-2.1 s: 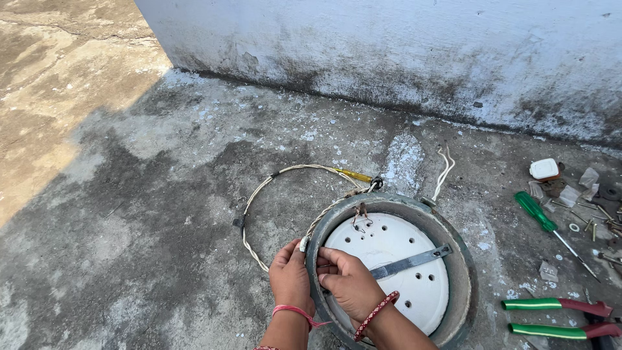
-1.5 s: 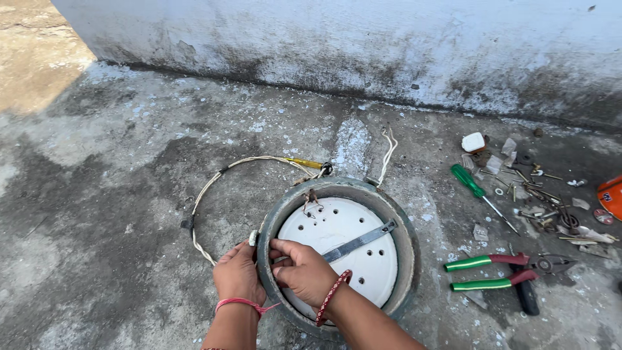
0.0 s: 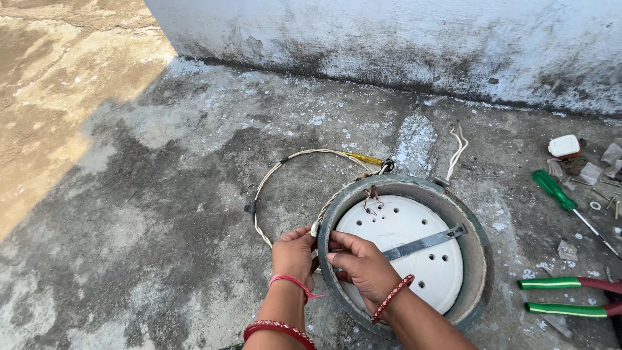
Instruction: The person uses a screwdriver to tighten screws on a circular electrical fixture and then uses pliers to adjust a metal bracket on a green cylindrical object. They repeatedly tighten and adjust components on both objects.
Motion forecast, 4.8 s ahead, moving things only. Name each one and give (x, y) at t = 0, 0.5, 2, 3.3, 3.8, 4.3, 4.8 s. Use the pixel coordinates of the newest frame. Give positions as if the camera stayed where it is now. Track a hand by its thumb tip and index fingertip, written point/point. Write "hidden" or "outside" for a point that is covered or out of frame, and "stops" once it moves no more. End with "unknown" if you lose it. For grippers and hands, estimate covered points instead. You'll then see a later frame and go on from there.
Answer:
round green metal heater housing with white ceramic plate: (404, 255) (411, 261) (528, 316) (556, 324) (554, 319) (557, 318) (559, 321)
left hand: (315, 232)/(318, 227) (310, 233)/(323, 231) (514, 269)/(500, 260) (569, 268)/(569, 257) (556, 264)/(553, 250) (556, 260)/(545, 246) (559, 258)/(545, 246)
right hand: (331, 257)/(321, 238) (311, 244)/(343, 245) (534, 260)/(505, 265) (562, 259)/(543, 259) (557, 255)/(540, 254) (559, 252)/(538, 252) (563, 253)/(540, 255)

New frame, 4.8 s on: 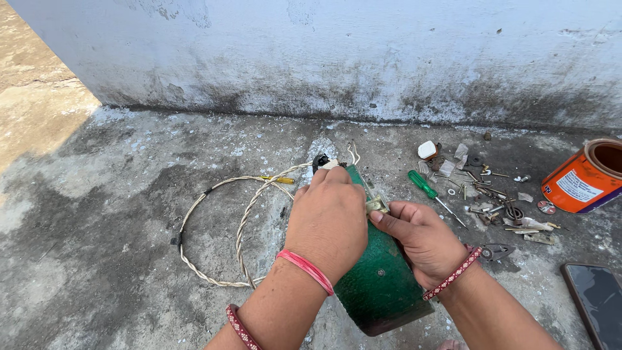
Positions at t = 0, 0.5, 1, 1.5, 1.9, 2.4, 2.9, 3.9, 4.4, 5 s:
round green metal heater housing with white ceramic plate: (373, 257) (373, 256) (374, 256) (375, 256) (375, 255) (376, 254) (373, 255) (367, 249) (378, 243) (335, 242)
left hand: (361, 213)/(356, 208) (360, 214)/(358, 211) (360, 214)/(358, 209) (360, 214)/(356, 210) (368, 209)/(354, 201) (362, 213)/(365, 198) (355, 211)/(354, 207) (316, 213)/(278, 182) (351, 232)/(327, 198) (312, 243)/(301, 198)
right hand: (373, 212)/(366, 218) (374, 213)/(367, 217) (373, 215)/(369, 220) (374, 212)/(372, 219) (372, 213)/(374, 223) (374, 213)/(367, 217) (375, 214)/(367, 216) (376, 212)/(365, 216) (398, 203)/(384, 209) (370, 221)/(354, 218)

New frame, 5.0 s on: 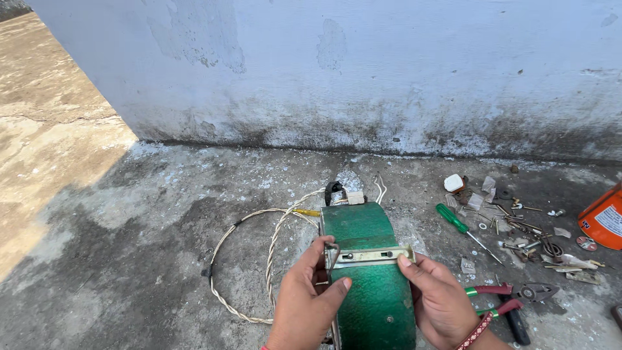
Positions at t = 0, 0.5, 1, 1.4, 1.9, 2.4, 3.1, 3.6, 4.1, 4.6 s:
round green metal heater housing with white ceramic plate: (369, 282) (377, 282) (375, 282) (375, 287) (380, 290) (382, 287) (382, 287) (381, 290) (367, 291) (338, 278)
left hand: (348, 283)/(335, 236) (371, 291)/(352, 248) (382, 284)/(372, 257) (388, 273)/(378, 268) (422, 325)/(397, 287) (424, 343)/(406, 277) (422, 273)/(410, 274) (420, 278)/(411, 281) (392, 274)/(388, 274) (346, 280)/(338, 255)
right hand: (405, 260)/(386, 256) (418, 248)/(402, 254) (407, 249)/(391, 249) (410, 249)/(396, 254) (419, 255)/(399, 263) (422, 258)/(408, 271) (422, 259)/(402, 261) (435, 253)/(408, 255) (414, 258)/(386, 264) (354, 288)/(343, 266)

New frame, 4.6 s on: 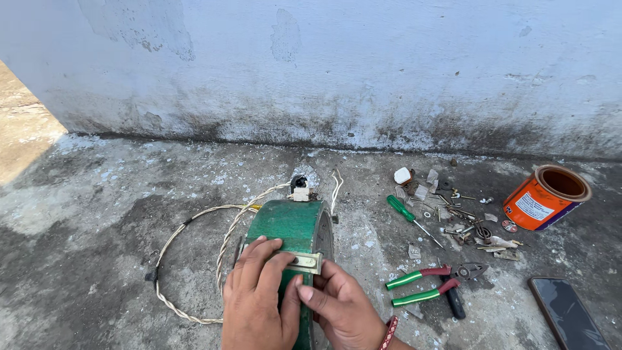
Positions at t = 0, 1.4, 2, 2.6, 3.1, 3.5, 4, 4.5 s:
round green metal heater housing with white ceramic plate: (290, 277) (340, 277) (312, 287) (312, 290) (311, 284) (311, 284) (311, 284) (316, 285)
black-handled screwdriver: (453, 299) (453, 299) (453, 299) (453, 299) (453, 299) (465, 307) (478, 275) (309, 255)
left hand: (296, 279)/(288, 254) (295, 267)/(299, 245) (230, 277)/(234, 273) (240, 282)/(228, 271) (282, 254)/(276, 228) (206, 247)/(201, 236) (224, 274)/(236, 274) (235, 275)/(238, 279)
right hand: (304, 286)/(295, 264) (305, 268)/(312, 251) (234, 285)/(250, 281) (411, 219)/(412, 216) (452, 274)/(470, 275) (452, 299)/(466, 288) (486, 283)/(488, 269) (321, 263)/(312, 247)

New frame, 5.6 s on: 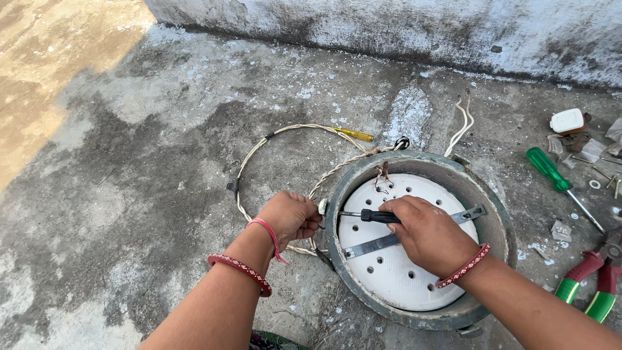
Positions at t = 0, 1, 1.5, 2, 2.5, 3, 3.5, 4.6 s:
right hand: (391, 228)/(385, 209) (379, 225)/(382, 210) (377, 228)/(380, 215) (385, 225)/(389, 209) (387, 221)/(386, 206) (383, 222)/(382, 209) (378, 228)/(379, 224) (365, 211)/(382, 223)

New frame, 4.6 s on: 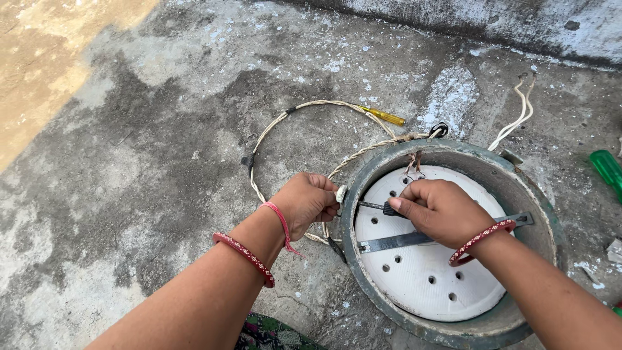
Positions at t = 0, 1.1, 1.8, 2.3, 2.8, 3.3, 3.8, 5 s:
round green metal heater housing with white ceramic plate: (453, 241) (434, 240) (444, 239) (444, 241) (441, 238) (443, 239) stops
black-handled screwdriver: (395, 208) (427, 237) (439, 263) stops
green-handled screwdriver: (608, 172) (608, 172) (601, 190) outside (460, 224) (455, 241) (461, 229) (453, 231)
right hand: (389, 204)/(405, 218) (429, 235)/(439, 217) (609, 213)/(610, 199) outside (477, 204)/(461, 201) (463, 247)/(463, 229) (452, 233)/(459, 211) (442, 234)/(449, 216)

